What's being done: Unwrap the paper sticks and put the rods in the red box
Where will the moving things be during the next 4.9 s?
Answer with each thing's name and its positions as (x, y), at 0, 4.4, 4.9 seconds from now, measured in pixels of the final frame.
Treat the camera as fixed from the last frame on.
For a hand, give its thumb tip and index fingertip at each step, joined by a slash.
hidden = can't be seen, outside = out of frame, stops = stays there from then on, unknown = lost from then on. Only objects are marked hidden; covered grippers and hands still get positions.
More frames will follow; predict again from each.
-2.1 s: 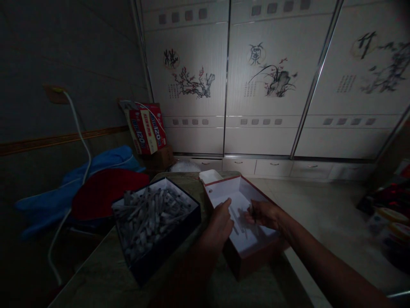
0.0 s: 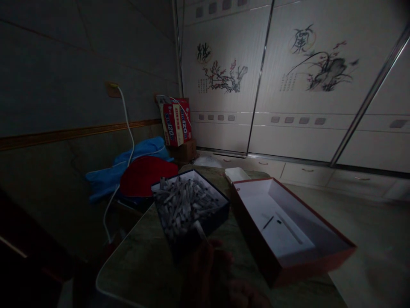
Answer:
pale tube stick: (202, 235) (225, 253) (223, 249)
left hand: (210, 243)/(219, 245) (233, 260)/(227, 254) (227, 247)/(231, 255)

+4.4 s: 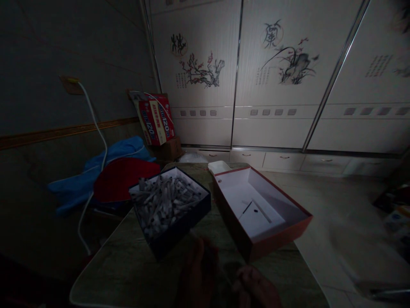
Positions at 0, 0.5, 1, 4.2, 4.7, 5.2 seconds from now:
pale tube stick: (204, 242) (200, 239) (186, 238) hidden (208, 250) (254, 187)
left hand: (211, 246)/(206, 243) (203, 236)/(209, 243) (191, 233)/(190, 232) (222, 264)/(228, 266) (200, 247)/(205, 245) (191, 233)/(192, 230)

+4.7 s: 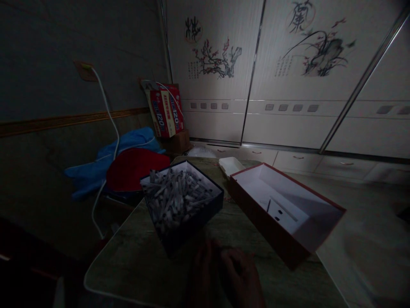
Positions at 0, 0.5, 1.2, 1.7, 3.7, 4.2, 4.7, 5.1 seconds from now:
red box: (285, 212) (285, 212) hidden hidden (271, 190) stops
dark blue box of sticks: (181, 203) (181, 203) (177, 205) (166, 209) stops
pale tube stick: (219, 249) (273, 188) (257, 184) stops
pale tube stick: hidden hidden hidden hidden (224, 226) (225, 230) (227, 235) (229, 235)
left hand: (212, 246)/(216, 244) (203, 230)/(203, 227) (189, 227)/(191, 216) (167, 240)/(167, 232) (226, 225)/(229, 227) (226, 221)/(228, 223) (224, 220)/(226, 225) (222, 223)/(226, 226)
right hand: (222, 253)/(219, 261) (274, 200)/(273, 198) unknown

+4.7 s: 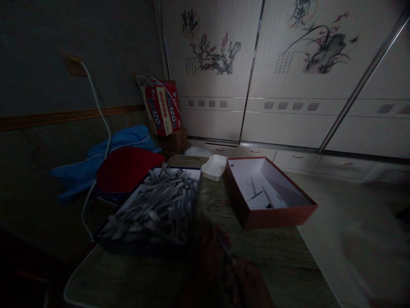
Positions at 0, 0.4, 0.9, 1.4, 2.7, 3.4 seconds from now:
right hand: (231, 257)/(227, 275) (237, 253)/(231, 271) (241, 253)/(237, 269) (242, 253)/(238, 263) stops

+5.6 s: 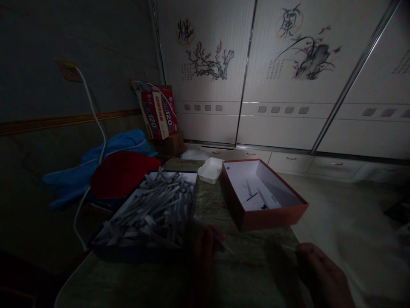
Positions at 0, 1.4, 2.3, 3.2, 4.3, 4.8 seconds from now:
pale tube stick: (215, 237) (233, 256) (233, 261) hidden hidden hidden
thin dark rod: (287, 247) hidden hidden hidden (245, 196) (245, 196)
pale tube stick: hidden hidden hidden hidden (199, 232) (223, 252)
right hand: (297, 247)/(294, 252) (236, 241)/(236, 258) (281, 235)/(276, 254) (253, 186)/(255, 191) (238, 241)/(228, 250) unknown

